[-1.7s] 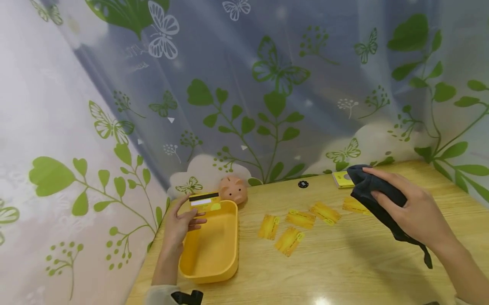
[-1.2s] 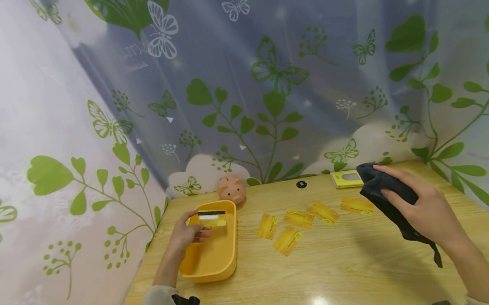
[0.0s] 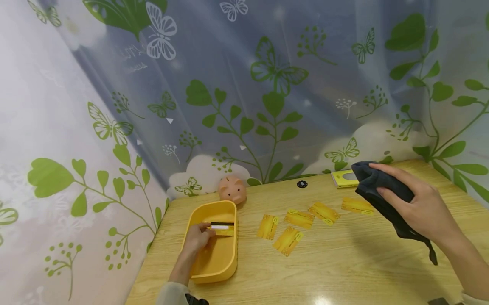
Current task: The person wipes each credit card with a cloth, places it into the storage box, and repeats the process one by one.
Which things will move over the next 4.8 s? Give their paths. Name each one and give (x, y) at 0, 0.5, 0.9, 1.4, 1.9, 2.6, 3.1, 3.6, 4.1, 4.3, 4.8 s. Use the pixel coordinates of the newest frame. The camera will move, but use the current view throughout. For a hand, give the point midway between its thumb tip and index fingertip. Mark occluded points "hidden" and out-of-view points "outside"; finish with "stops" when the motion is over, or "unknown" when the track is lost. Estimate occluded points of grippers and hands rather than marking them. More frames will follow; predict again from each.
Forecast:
dark cloth: (386, 197) (386, 196) (383, 194) (375, 192) stops
left hand: (214, 224) (214, 224) (217, 217) (238, 208) (274, 222) (286, 235) (287, 238) (287, 241) (288, 242) (287, 242) (287, 238)
right hand: (366, 176) (367, 175) (366, 174) (359, 172) stops

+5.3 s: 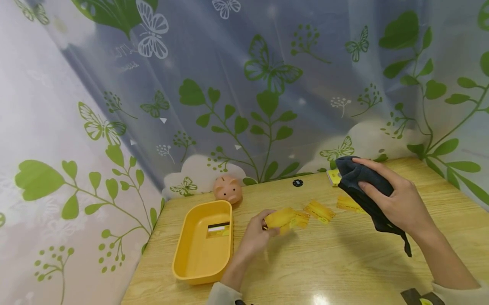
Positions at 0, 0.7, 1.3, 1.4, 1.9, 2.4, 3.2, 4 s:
gold credit card: (280, 218) (295, 207) (298, 199) (298, 199) (295, 201) hidden hidden (293, 195)
dark cloth: (367, 191) (347, 201) (333, 208) (332, 208) (324, 212) (312, 211) (307, 215) (325, 203)
left hand: (279, 218) (289, 201) (299, 197) (300, 196) (297, 195) (294, 198) (298, 196) (291, 191)
right hand: (352, 171) (333, 182) (319, 190) (317, 191) (312, 195) (301, 196) (295, 203) (312, 191)

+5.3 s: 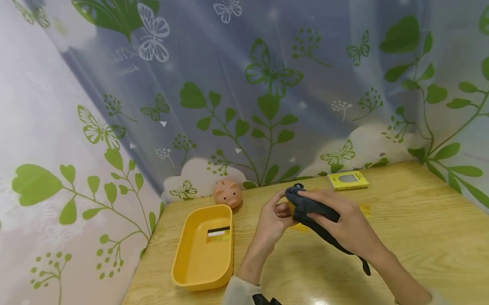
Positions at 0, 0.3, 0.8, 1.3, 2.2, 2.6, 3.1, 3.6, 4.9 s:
gold credit card: (292, 207) (292, 205) (293, 203) (294, 200) (293, 203) (292, 204) (291, 206) (289, 207) (295, 197)
dark cloth: (315, 215) (310, 219) (312, 217) (327, 209) (321, 211) (306, 222) (306, 222) (313, 217) (343, 201)
left hand: (296, 200) (298, 200) (294, 200) (290, 196) (294, 198) (294, 199) (293, 201) (292, 199) (284, 192)
right hand: (302, 203) (297, 206) (301, 203) (314, 193) (309, 196) (295, 210) (294, 209) (302, 202) (329, 184)

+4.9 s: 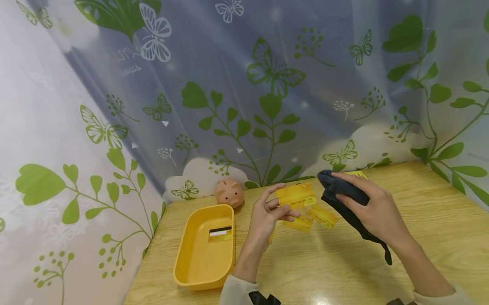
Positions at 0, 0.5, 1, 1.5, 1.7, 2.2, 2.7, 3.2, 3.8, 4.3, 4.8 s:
dark cloth: (345, 201) (345, 201) (345, 201) (344, 201) (344, 201) (345, 201) (340, 200) (321, 213) (312, 218) (313, 218) (323, 210)
left hand: (286, 192) (286, 197) (285, 198) (285, 193) (284, 193) (284, 190) (289, 193) (294, 195) stops
right hand: (331, 184) (330, 184) (330, 184) (330, 184) (330, 184) (331, 183) (327, 186) (309, 198) (300, 205) (302, 205) (312, 197)

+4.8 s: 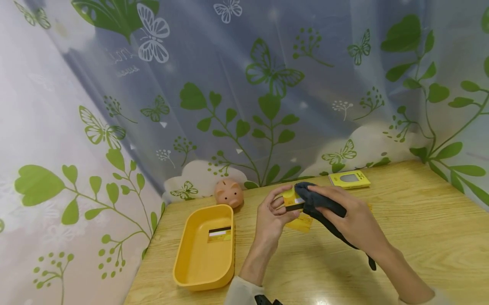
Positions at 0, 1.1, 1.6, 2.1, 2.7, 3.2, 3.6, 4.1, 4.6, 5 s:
dark cloth: (322, 210) (335, 203) (310, 219) (309, 221) (322, 212) (339, 202) (341, 200) (314, 218) (308, 222) (317, 218)
right hand: (311, 197) (321, 189) (299, 206) (297, 208) (310, 198) (325, 188) (326, 186) (302, 205) (297, 209) (304, 202)

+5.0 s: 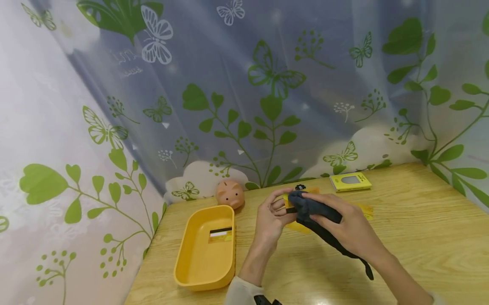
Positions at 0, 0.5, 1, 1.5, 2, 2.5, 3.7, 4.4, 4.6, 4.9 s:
gold credit card: (290, 204) (295, 198) (292, 195) (255, 197) (225, 205) (213, 221) (219, 235) stops
dark cloth: (318, 219) (329, 211) (347, 201) (359, 206) (374, 209) (384, 213) stops
left hand: (293, 199) (290, 198) (282, 195) (249, 197) (221, 204) (208, 217) (212, 229) (210, 227) stops
right hand: (306, 203) (316, 195) (333, 185) (343, 189) (356, 193) (364, 195) stops

